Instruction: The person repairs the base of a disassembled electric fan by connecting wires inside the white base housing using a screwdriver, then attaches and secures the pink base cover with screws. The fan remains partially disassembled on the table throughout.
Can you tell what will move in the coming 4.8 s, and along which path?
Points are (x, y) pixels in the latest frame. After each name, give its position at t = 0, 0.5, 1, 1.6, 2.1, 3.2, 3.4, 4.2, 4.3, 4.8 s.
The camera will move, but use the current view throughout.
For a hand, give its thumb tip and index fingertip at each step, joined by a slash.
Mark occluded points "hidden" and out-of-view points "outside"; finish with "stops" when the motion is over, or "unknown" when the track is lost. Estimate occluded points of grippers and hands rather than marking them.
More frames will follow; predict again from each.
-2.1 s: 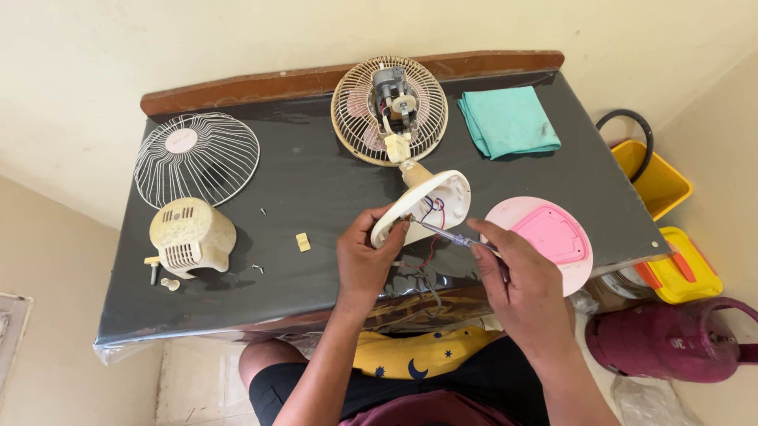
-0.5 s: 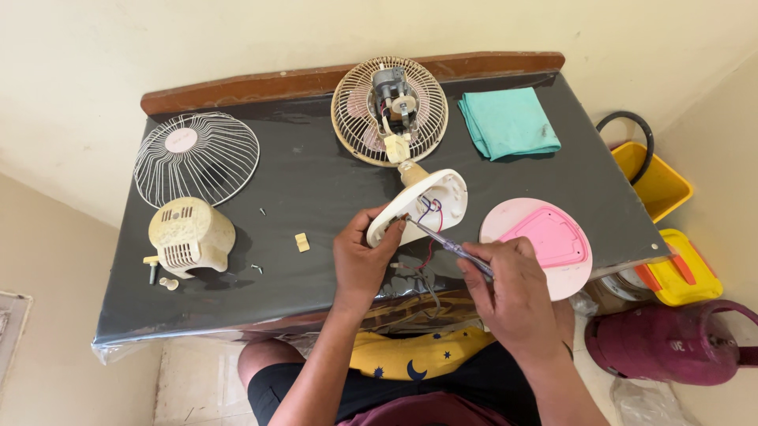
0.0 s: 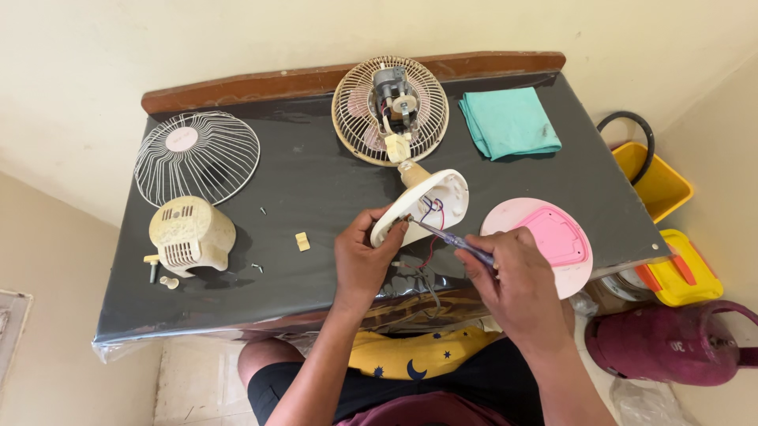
blue-handled screwdriver: (454, 240) (451, 243) (448, 243) (449, 243) (447, 242) (449, 244) (449, 246) (441, 240) stops
right hand: (460, 257)/(475, 239) (454, 255)/(468, 240) (450, 255)/(464, 239) (459, 261)/(468, 241) (454, 258)/(468, 241) (451, 256)/(467, 247) (450, 259)/(461, 245) (447, 266)/(455, 236) (444, 264)/(447, 240) (443, 249)/(456, 241)

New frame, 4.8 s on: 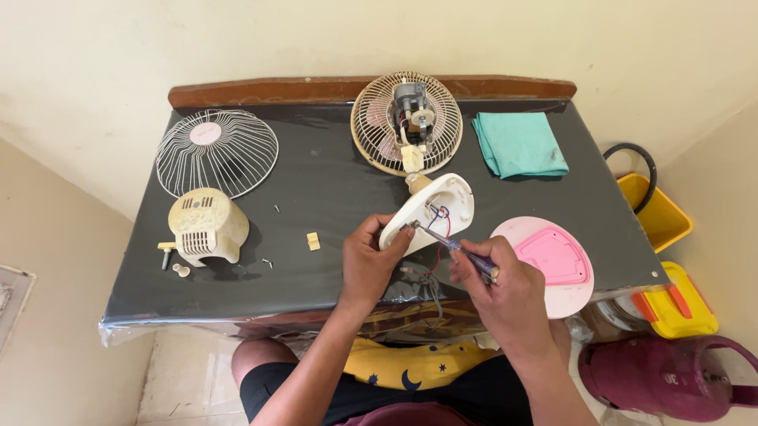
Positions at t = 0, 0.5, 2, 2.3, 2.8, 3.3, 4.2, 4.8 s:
cream table fan body: (418, 183) (418, 175) (411, 162) (410, 161) (415, 170) (412, 172) stops
blue-handled screwdriver: (455, 246) (479, 235) (466, 225) stops
grey power cord: (436, 299) (436, 299) (436, 299) (436, 292) (486, 226) (438, 175) (439, 164) (441, 162)
left hand: (410, 231)/(407, 222) (401, 231)/(394, 207) (380, 218)/(393, 201) (377, 220)/(391, 203) (384, 224)/(388, 205) (390, 232)/(392, 204) (403, 194)/(408, 191) (415, 207)/(411, 191)
right hand: (455, 256)/(467, 249) (485, 248)/(485, 239) (421, 315)/(444, 300) (434, 306)/(443, 302) (488, 236)/(484, 225) (437, 168)/(432, 163) (428, 178)/(431, 160) (424, 179)/(430, 161)

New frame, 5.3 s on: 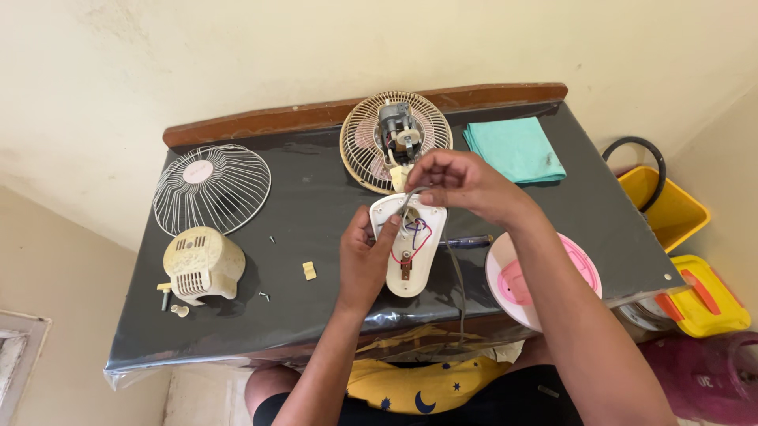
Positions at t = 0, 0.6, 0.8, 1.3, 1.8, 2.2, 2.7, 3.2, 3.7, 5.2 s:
round pink base cover: (532, 280) (532, 280) (547, 275) (548, 275) (455, 290) (419, 277) (488, 247) (455, 235) (456, 277) (452, 137)
grey power cord: (415, 192) (414, 187) (411, 187) (414, 195) (420, 196) (423, 202) (423, 202) hidden hidden (403, 178)
left hand: (397, 218)/(397, 219) (385, 213)/(387, 207) (386, 215)/(387, 209) (393, 219)/(391, 224) (402, 219)/(397, 229) (398, 225)/(399, 229) (399, 223)/(398, 225) (397, 222)/(396, 225) (399, 219)/(394, 225) (389, 220)/(390, 215)
right hand: (421, 200)/(415, 182) (516, 324)/(512, 291) (529, 336)/(522, 298) (565, 298)/(558, 278) (504, 260)/(496, 235) (467, 252)/(458, 240) (540, 222)/(526, 202) (491, 264)/(500, 232) (493, 303)/(482, 277) (498, 139)/(475, 142)

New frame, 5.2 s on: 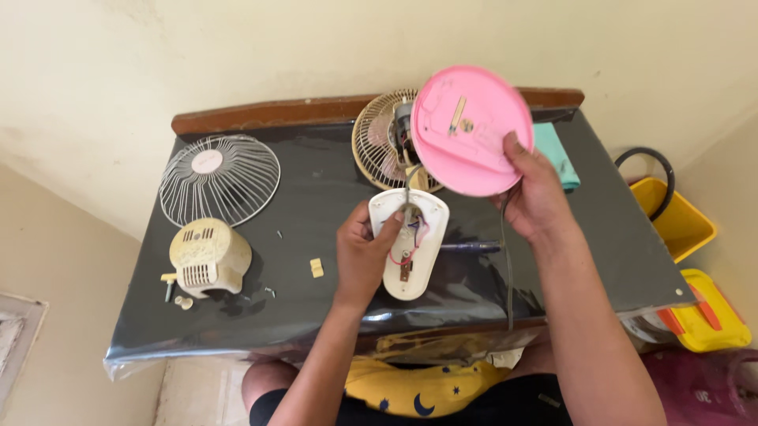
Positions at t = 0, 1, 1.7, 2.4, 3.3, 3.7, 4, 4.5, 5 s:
cream table fan body: (412, 194) (409, 178) (417, 183) (420, 185) (425, 189) (419, 180) (416, 181) (417, 181) (412, 193)
round pink base cover: (471, 130) (473, 209) (491, 217) (554, 219) (445, 262) (446, 250) (446, 237) (445, 237) (431, 252)
grey power cord: (416, 170) (391, 180) (414, 189) (429, 181) (452, 194) (472, 319) stops
left hand: (400, 213)/(400, 208) (393, 202)/(392, 199) (407, 206)/(411, 194) (415, 208)/(417, 198) (426, 229)/(422, 205) (433, 237)/(430, 187) (387, 211)/(422, 193) (383, 216)/(425, 202) (406, 256)/(414, 223)
right hand: (515, 135)/(491, 138) (503, 224)/(479, 220) (521, 232)/(496, 232) (549, 275)/(571, 232) (476, 266)/(491, 243) (478, 248)/(476, 238) (476, 242)/(480, 238) (477, 241)/(478, 234) (453, 259)/(472, 242)

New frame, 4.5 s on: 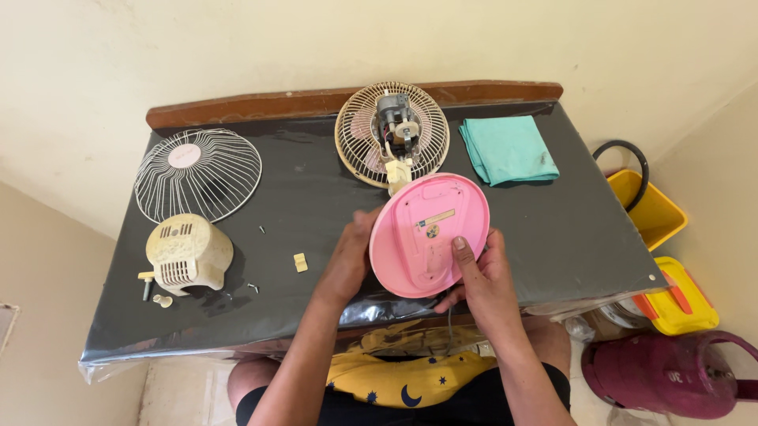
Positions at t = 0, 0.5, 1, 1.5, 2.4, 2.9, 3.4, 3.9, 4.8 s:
cream table fan body: (399, 181) (395, 192) (393, 194) (395, 169) (407, 187) (411, 191) (396, 198) (396, 198) (390, 196)
round pink base cover: (429, 235) (415, 251) (408, 251) (409, 234) (407, 259) (407, 266) (405, 257) (407, 253) (399, 254)
left hand: (366, 215)/(408, 202) (390, 255)/(397, 222) (384, 243)/(382, 216) (384, 216)/(385, 202) (388, 261)/(384, 235) (383, 266)/(382, 239) (385, 255)/(374, 235) (387, 247)/(376, 229) (379, 244)/(371, 224)
right hand: (460, 239)/(460, 232) (437, 257)/(455, 241) (433, 257)/(443, 220) (437, 209)/(437, 196) (445, 266)/(452, 225) (448, 280)/(432, 233) (429, 243)/(426, 216) (460, 236)/(453, 209) (475, 239)/(473, 226)

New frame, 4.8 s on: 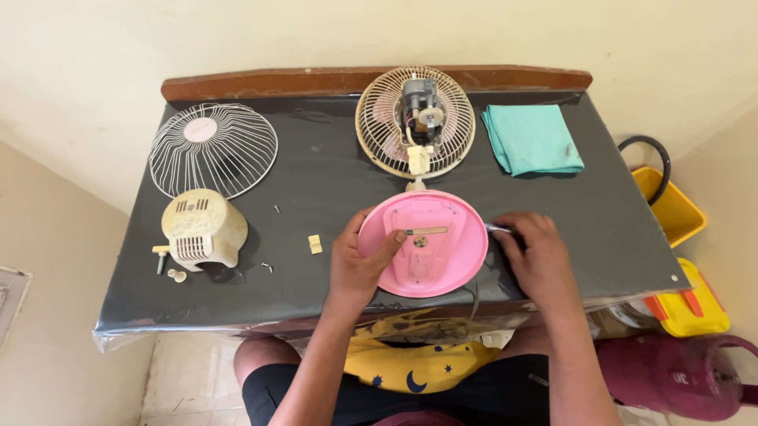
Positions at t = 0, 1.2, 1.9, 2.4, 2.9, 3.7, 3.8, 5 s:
cream table fan body: (417, 183) (387, 160) (406, 160) (406, 164) (413, 170) (424, 177) stops
blue-handled screwdriver: (496, 228) (284, 235) (278, 244) (289, 241) (404, 203) (533, 213) (536, 219) (548, 220)
round pink base cover: (423, 244) (398, 254) (428, 225) (426, 231) (412, 239) stops
small metal screw: (270, 269) (270, 269) (268, 264) (270, 258) (343, 214) (473, 208) (476, 220) hidden
left hand: (403, 232)/(394, 211) (373, 232)/(370, 206) (373, 230)/(370, 214) (375, 235)/(370, 215) (390, 230)/(385, 207) stops
right hand: (500, 233)/(500, 219) (328, 236)/(321, 215) (310, 245)/(294, 231) (322, 243)/(305, 229) (442, 211)/(444, 187) (567, 221)/(570, 208) (567, 222)/(570, 211) (483, 228)/(474, 216)

